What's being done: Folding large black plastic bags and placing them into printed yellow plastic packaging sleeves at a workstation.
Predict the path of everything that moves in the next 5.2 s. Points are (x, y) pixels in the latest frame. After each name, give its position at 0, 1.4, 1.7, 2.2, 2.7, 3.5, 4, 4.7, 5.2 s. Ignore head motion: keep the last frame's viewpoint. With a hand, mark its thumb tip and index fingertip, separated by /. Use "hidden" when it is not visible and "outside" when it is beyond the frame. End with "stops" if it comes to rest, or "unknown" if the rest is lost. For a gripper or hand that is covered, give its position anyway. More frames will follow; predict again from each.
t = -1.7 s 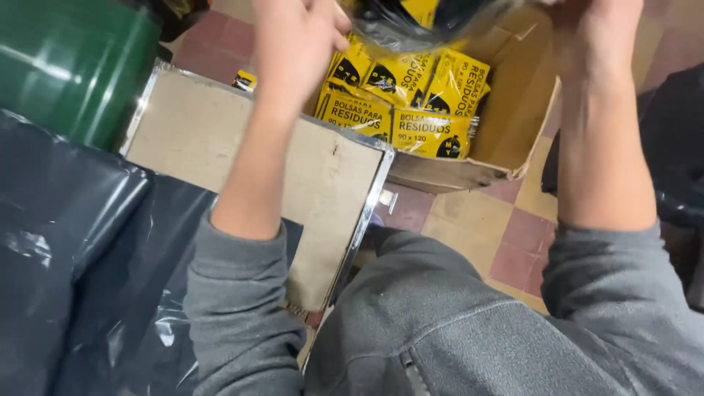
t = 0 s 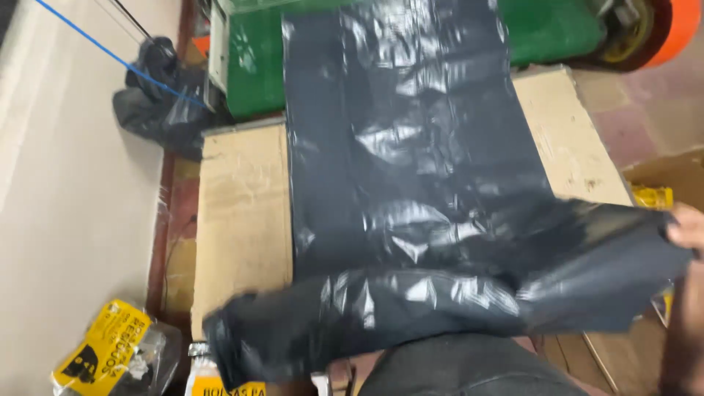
stack of black plastic bags: (424, 220) (422, 192) (434, 160) (446, 147) (441, 140) (461, 144) (471, 130) (468, 171) (481, 145)
left hand: (286, 168)/(307, 157) (304, 250)/(293, 249) (408, 219)/(397, 193) (427, 175)/(430, 177) (516, 181)/(510, 159) (390, 129)/(388, 100) (373, 178)/(369, 153) (334, 168)/(337, 150) (329, 147)/(329, 117)

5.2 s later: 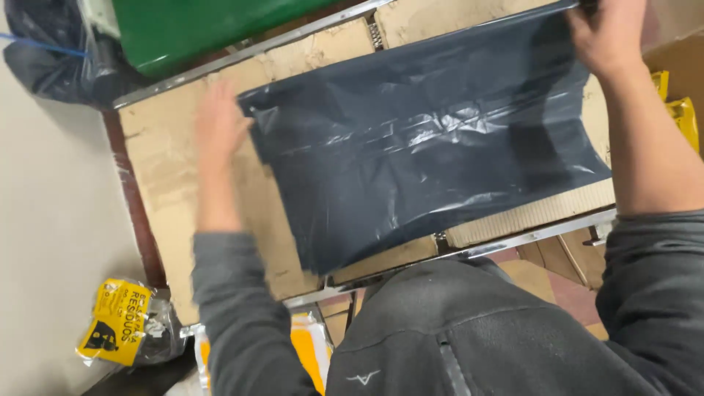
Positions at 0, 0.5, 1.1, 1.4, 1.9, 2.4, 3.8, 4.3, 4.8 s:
stack of black plastic bags: (424, 132) (394, 135) (428, 166) (416, 159) (400, 173) (443, 181) hidden hidden (353, 208)
left hand: (251, 123)/(237, 86) (213, 116)/(206, 107) (411, 180)/(398, 147) (317, 210)/(283, 188) (324, 271)/(322, 266) (357, 176)/(364, 185) (305, 366)/(302, 362) (301, 379)/(300, 377) outside

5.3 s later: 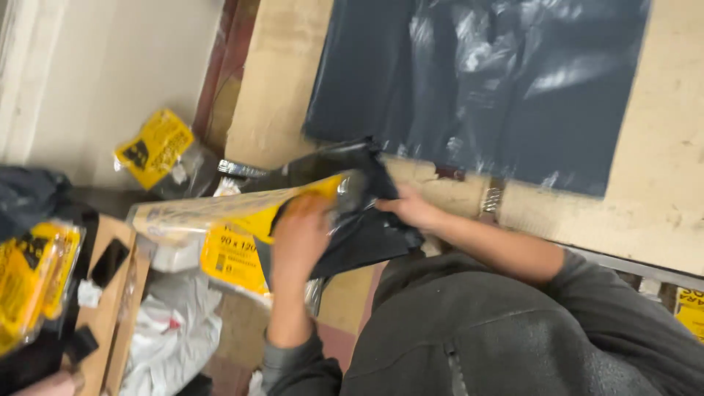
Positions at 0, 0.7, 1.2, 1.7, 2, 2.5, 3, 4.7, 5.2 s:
stack of black plastic bags: (352, 215) (496, 209) (525, 184) (489, 218) (475, 201) (456, 177) (449, 159) outside hidden
yellow printed packaging sleeve: (248, 211) (342, 123) (253, 43) (378, 74) (375, 71) (328, 73) (329, 78) outside outside
left hand: (322, 216)/(325, 205) (407, 134)/(395, 122) (341, 21)/(337, 8) (393, 134)/(395, 113) (391, 133)/(393, 126) (359, 146)/(354, 148) (352, 161)/(346, 160) unknown
right hand: (377, 204)/(371, 196) (556, 230)/(558, 217) (584, 211)/(583, 199) (550, 240)/(550, 229) (530, 220)/(527, 216) (510, 192)/(507, 189) (491, 181)/(493, 175) outside outside

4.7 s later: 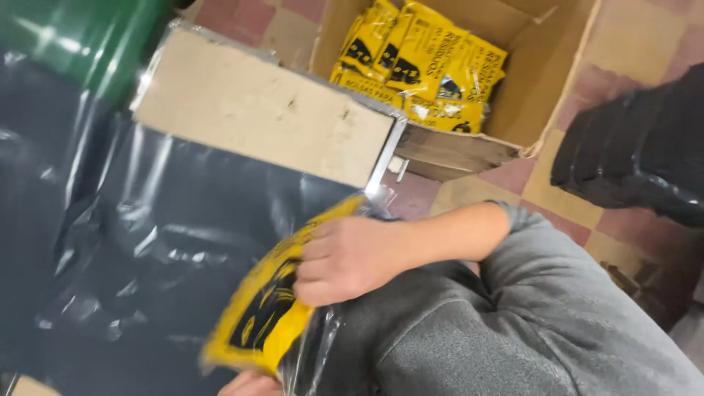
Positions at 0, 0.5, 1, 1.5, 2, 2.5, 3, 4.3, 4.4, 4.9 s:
yellow printed packaging sleeve: (280, 297) (431, 51) (398, 103) hidden hidden hidden hidden hidden hidden hidden
stack of black plastic bags: (132, 242) (132, 242) (132, 242) (202, 262) (238, 225) (247, 239) (122, 187) (206, 214) (201, 208) (254, 230)
right hand: (311, 297)/(305, 284) (433, 51)/(439, 49) (437, 112)/(437, 110) (272, 193)/(268, 152) (311, 159)/(297, 151) outside/(298, 9) (277, 105)/(285, 106) (117, 70)/(109, 60) (119, 64)/(95, 49) (204, 70)/(177, 57)

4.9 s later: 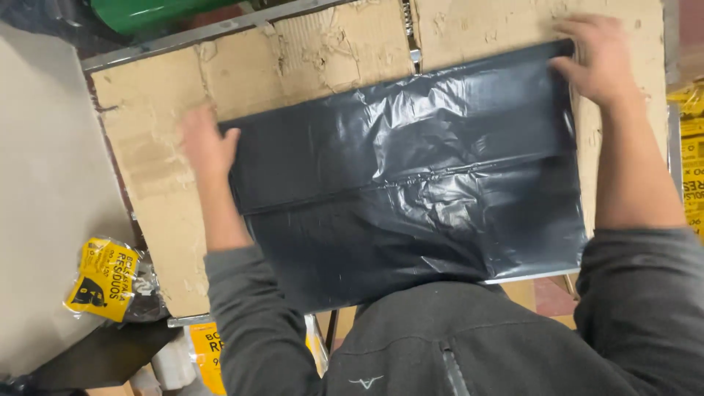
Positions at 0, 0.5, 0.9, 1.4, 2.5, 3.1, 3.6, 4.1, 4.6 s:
stack of black plastic bags: (407, 181) (417, 190) (403, 192) (388, 189) (504, 148) (604, 139) (642, 81) stops
stack of black plastic bags: hidden hidden hidden hidden hidden outside outside (351, 173) (344, 41)
left hand: (238, 132)/(216, 118) (251, 245)/(245, 235) (359, 218)/(347, 198) (304, 273)/(294, 242) (472, 114)/(463, 106) (281, 22)/(303, 8) (260, 102)/(263, 69) (176, 40)/(181, 22) (210, 141)/(168, 132)
right hand: (558, 65)/(563, 37) (617, 163)/(618, 162) (442, 201)/(444, 170) (394, 225)/(398, 186) (529, 162)/(540, 155) (639, 102)/(671, 86) (492, 67)/(534, 14) (562, 209)/(558, 197) (506, 24)/(510, 25)

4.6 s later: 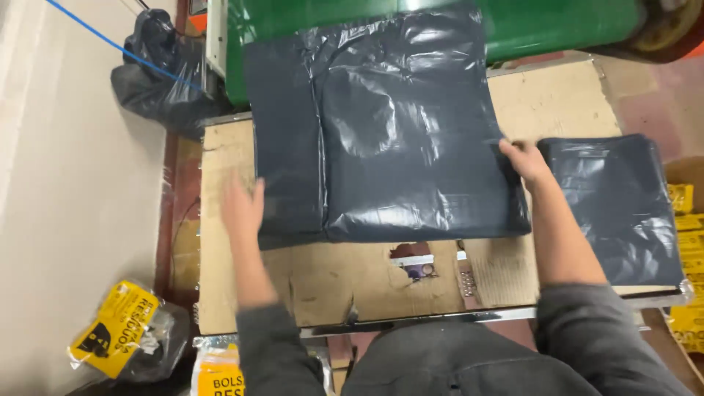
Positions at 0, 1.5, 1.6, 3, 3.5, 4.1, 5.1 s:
stack of black plastic bags: (380, 132) (382, 186) (381, 183) (387, 222) (383, 218) (376, 226) (385, 214)
left hand: (263, 181)/(233, 169) (364, 160)/(354, 139) (343, 146)/(341, 134) (254, 171)/(253, 155) (215, 248)/(228, 224) (352, 243)/(344, 215) (233, 263)/(232, 263)
right hand: (502, 141)/(506, 144) (469, 95)/(484, 88) (476, 101)/(481, 93) (483, 139)/(484, 130) (551, 217)/(553, 215) (405, 235)/(400, 210) (316, 259)/(324, 253)

